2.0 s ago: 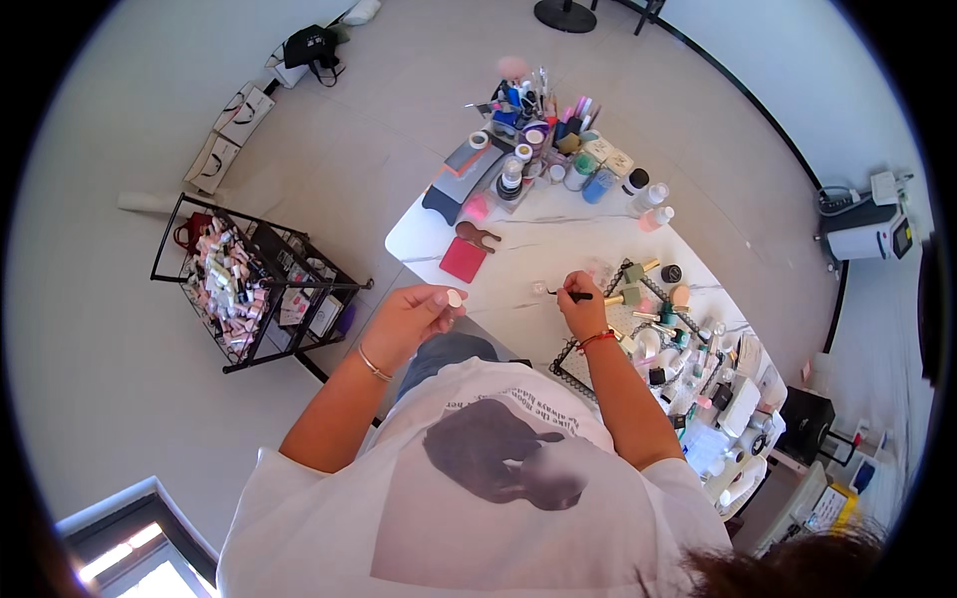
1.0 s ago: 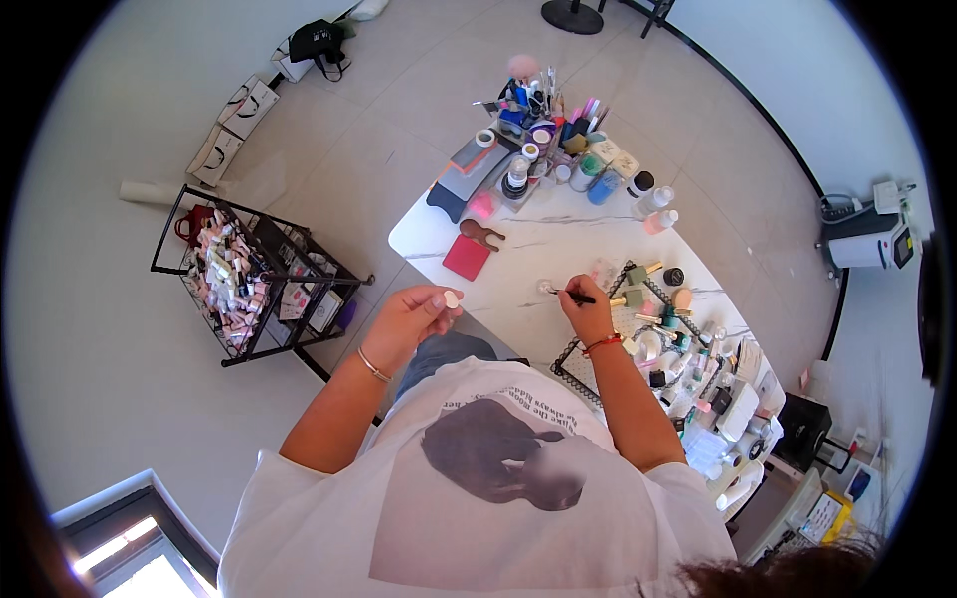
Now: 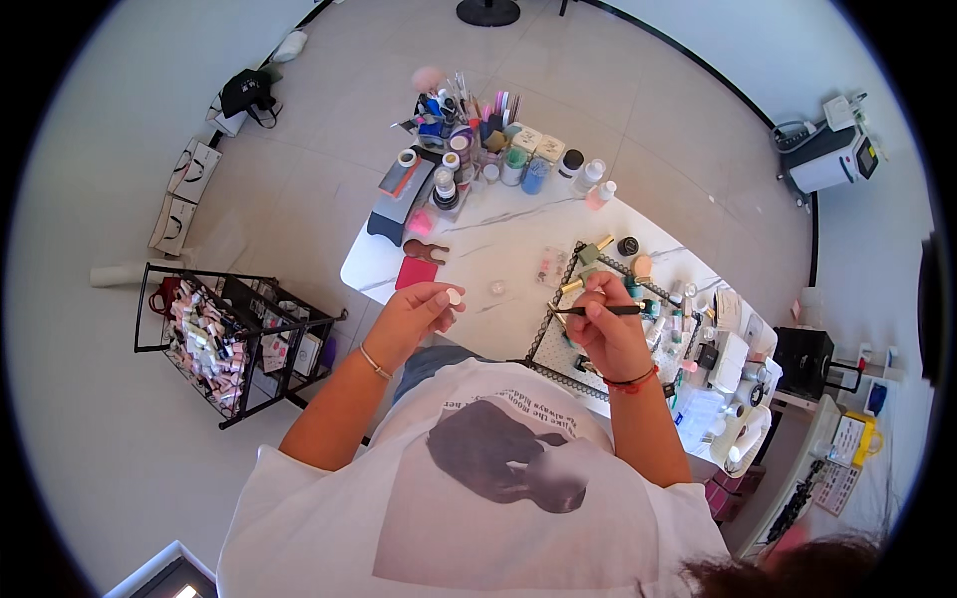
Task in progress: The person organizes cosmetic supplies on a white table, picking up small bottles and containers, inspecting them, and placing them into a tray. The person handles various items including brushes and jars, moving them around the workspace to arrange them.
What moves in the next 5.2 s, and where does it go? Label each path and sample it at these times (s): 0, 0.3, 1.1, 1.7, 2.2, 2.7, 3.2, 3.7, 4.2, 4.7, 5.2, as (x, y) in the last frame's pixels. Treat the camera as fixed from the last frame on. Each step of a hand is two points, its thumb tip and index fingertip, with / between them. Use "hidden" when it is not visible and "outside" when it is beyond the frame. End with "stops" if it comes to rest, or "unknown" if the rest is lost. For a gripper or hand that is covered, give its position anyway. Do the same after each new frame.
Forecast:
black tweezers: (603, 311) (544, 314) (541, 305) stops
small clear round pot: (498, 289) (498, 289) (498, 289) (498, 289) (498, 289) (493, 287) (498, 288) (535, 309) (527, 332) (535, 332) (541, 338)
left hand: (445, 296)/(460, 292) (448, 303)/(455, 291) (458, 308)/(466, 298) (458, 307)/(458, 298) (483, 303)/(483, 281) (489, 299)/(488, 281) (502, 305)/(499, 283) (523, 334)/(531, 302) (522, 359)/(533, 332) (516, 307)/(550, 322) (524, 305)/(550, 332)
right hand: (586, 304)/(589, 290) (540, 318)/(544, 307) (583, 313)/(585, 305) (617, 357)/(619, 353) (551, 336)/(548, 331) (545, 330)/(544, 327) (538, 319)/(533, 309) (549, 326)/(541, 298) (551, 359)/(533, 334) (545, 348)/(540, 317) (550, 358)/(549, 328)

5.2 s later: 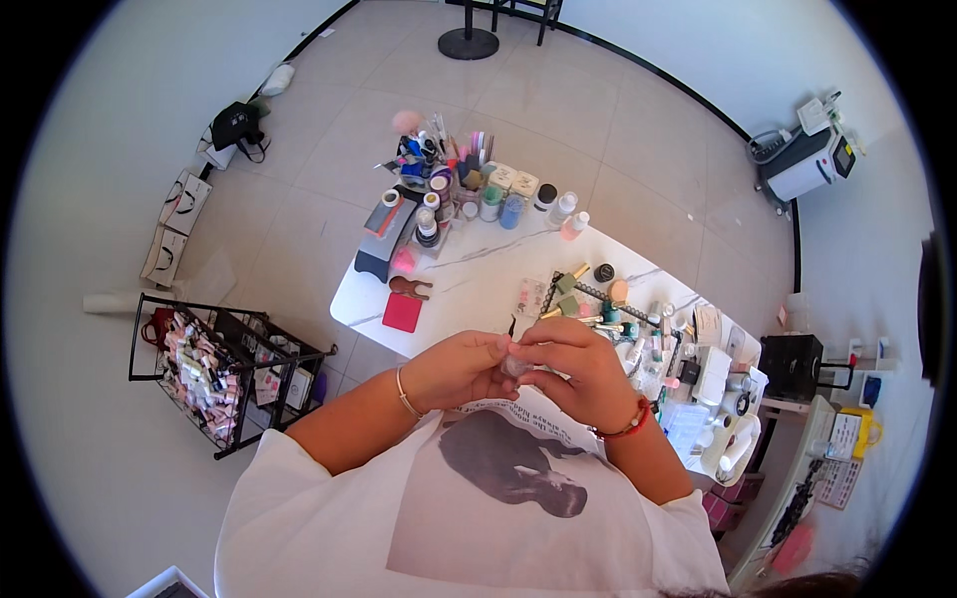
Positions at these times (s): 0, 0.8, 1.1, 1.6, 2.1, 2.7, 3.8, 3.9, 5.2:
small clear round pot: (513, 363) (527, 353) (527, 352) (527, 358) (527, 360) (532, 354) (515, 356) (498, 339) (421, 213)
left hand: (500, 335)/(526, 358) (507, 349)/(540, 344) (509, 338)/(531, 364) (505, 333)/(540, 359) (507, 337)/(539, 362) (515, 339)/(539, 336) (497, 366)/(517, 321) (482, 357)/(496, 307) (414, 222)/(416, 206)
right hand: (526, 382)/(521, 355) (527, 374)/(541, 360) (531, 370)/(542, 361) (544, 366)/(542, 353) (547, 369)/(540, 361) (530, 371)/(545, 351) (540, 371)/(560, 323) (550, 366)/(571, 318) (603, 355)/(605, 342)

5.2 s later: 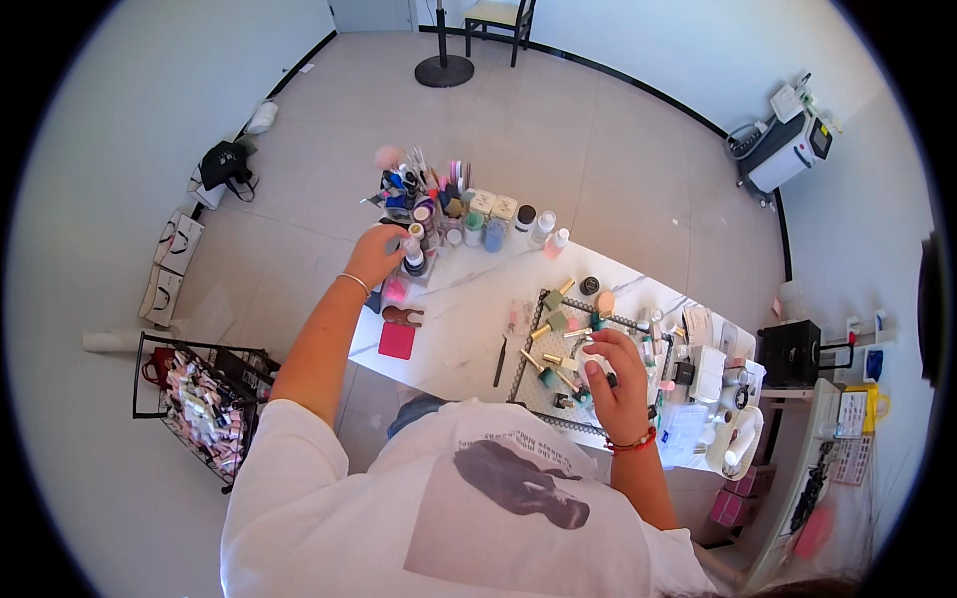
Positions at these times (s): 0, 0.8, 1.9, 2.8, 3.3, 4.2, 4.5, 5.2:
nail tip swatch stick: hidden hidden (450, 330) (461, 343) (462, 364) (458, 346) (471, 355) hidden
left hand: (402, 253)/(404, 237) (443, 372)/(448, 362) (458, 339)/(459, 328) (465, 333)/(464, 350) (457, 345)/(455, 349) (458, 351)/(459, 340) (470, 343)/(473, 337) (493, 338)/(497, 342)
right hand: (590, 365)/(591, 352) (568, 386)/(569, 379) (689, 387)/(691, 386) (690, 408)/(693, 409) (672, 356)/(683, 340) (677, 353)/(687, 343) (677, 345)/(690, 326) (688, 374)/(705, 345)

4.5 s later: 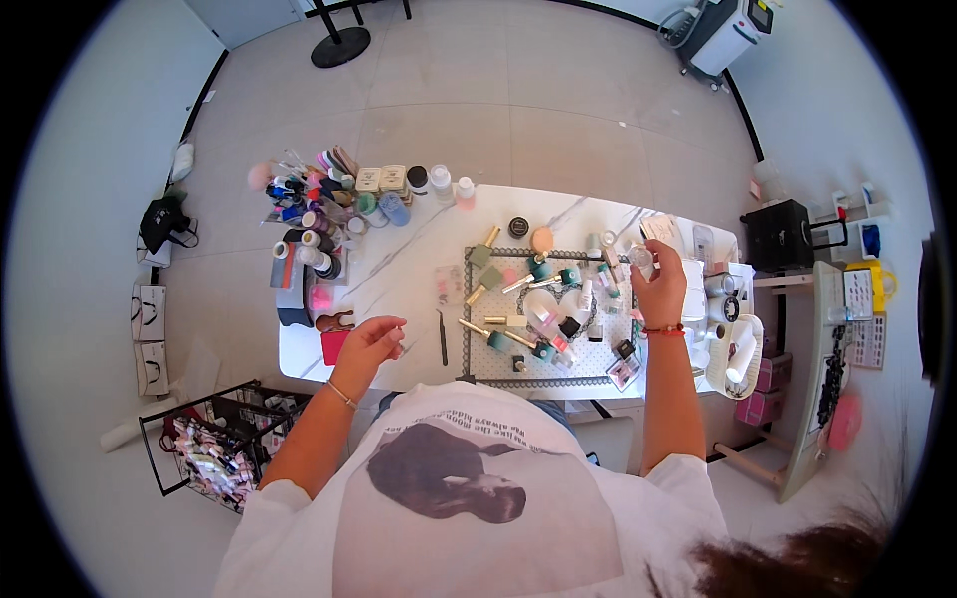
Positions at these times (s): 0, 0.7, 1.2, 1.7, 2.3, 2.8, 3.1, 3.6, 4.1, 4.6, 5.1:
small clear jar with lid: (640, 256) (632, 306) (527, 358) (496, 404) (452, 416) (448, 396) (459, 409) (430, 389) (405, 378) (416, 339) (409, 344)
small clear jar with lid: hidden hidden hidden hidden hidden hidden hidden hidden hidden (593, 302) (516, 333)
left hand: (397, 333)/(402, 324) (412, 325)/(422, 326) (482, 366)/(507, 372) (475, 401)/(499, 413) (425, 401)/(492, 398) (438, 398)/(470, 397) (454, 410)/(472, 406) (432, 393)/(426, 400) (399, 376)/(401, 378) (410, 341)/(410, 331) (415, 330)/(423, 322)
right hand: (637, 270)/(648, 245) (641, 318)/(657, 277) (543, 387)/(550, 351) (469, 426)/(521, 401) (460, 427)/(473, 404) (439, 417)/(450, 348) (450, 431)/(467, 358) (579, 334)/(587, 321) (621, 303)/(616, 298) (591, 313)/(595, 293) (523, 347)/(528, 321)

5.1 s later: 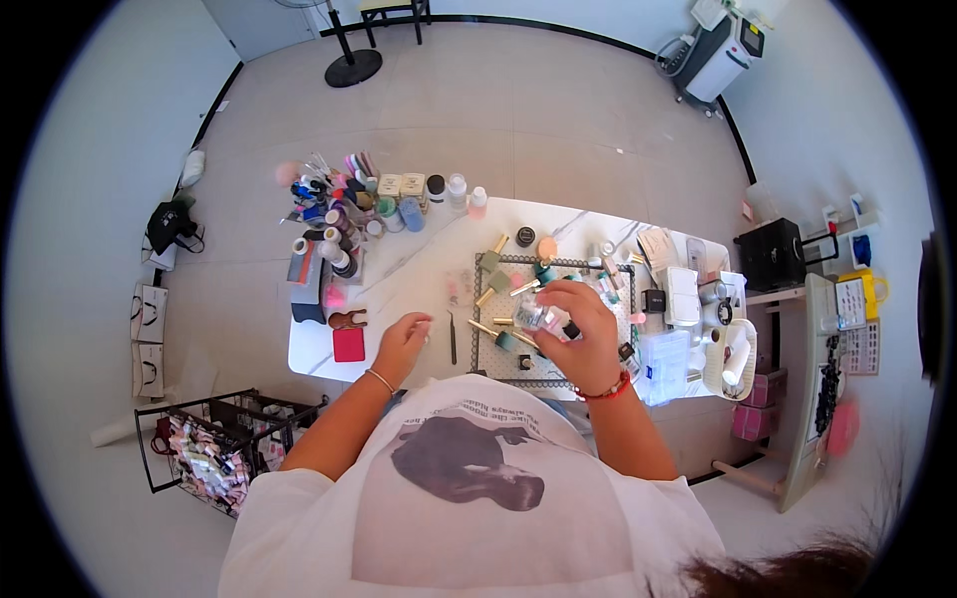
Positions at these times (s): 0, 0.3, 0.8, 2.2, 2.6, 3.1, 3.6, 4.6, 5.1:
small clear jar with lid: (531, 314) (482, 338) (490, 386) (484, 362) (484, 361) (393, 353) (395, 341) (393, 324) (393, 324)
small clear jar with lid: hidden hidden (600, 251) (600, 251) (600, 251) (600, 251) (595, 250) (425, 355) (347, 413)
left hand: (428, 327)/(435, 321) (461, 332)/(496, 346) (486, 385)/(504, 362) (486, 371)/(504, 363) (492, 367)/(493, 378) (401, 365)/(385, 356) (403, 351)/(392, 340) (488, 350)/(494, 334) (484, 381)/(513, 362)
right hand: (536, 329)/(542, 301) (481, 368)/(494, 330) (484, 378)/(515, 370) (492, 349)/(505, 358) (492, 347)/(503, 357) (614, 256)/(617, 238) (613, 253)/(610, 241) (505, 346)/(495, 323) (479, 364)/(499, 366)

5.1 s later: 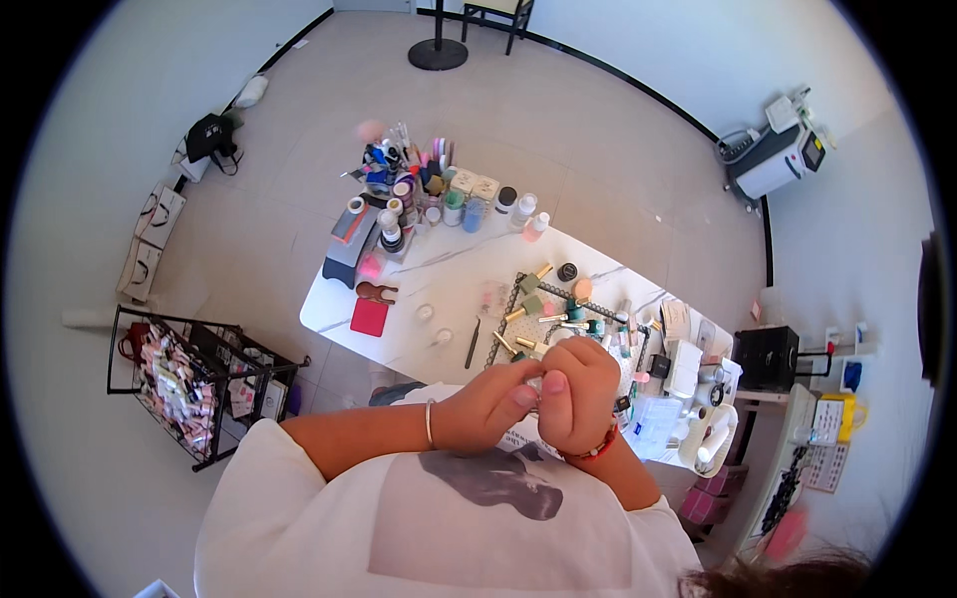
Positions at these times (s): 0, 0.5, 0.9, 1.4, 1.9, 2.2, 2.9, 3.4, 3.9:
small clear jar with lid: (444, 335) (444, 335) (444, 335) (444, 335) (444, 335) (444, 335) (444, 335) (448, 335) (475, 342)
small clear jar with lid: (535, 386) (467, 409) (501, 390) (518, 389) (482, 369) (500, 360) (514, 352) hidden hidden
left hand: (537, 390)/(554, 381) (521, 392)/(550, 385) (538, 399)/(527, 359) (522, 368)/(546, 363) (503, 346)/(522, 381) (513, 340)/(531, 381) (420, 320)/(436, 318) (449, 348)/(441, 333) (476, 367)/(474, 325)
right hand: (542, 374)/(551, 381) (555, 372)/(546, 386) (524, 386)/(542, 374) (511, 390)/(548, 364) (543, 346)/(538, 368) (517, 342)/(533, 352) (507, 365)/(520, 350) (483, 360)/(483, 355) (483, 356)/(480, 334)

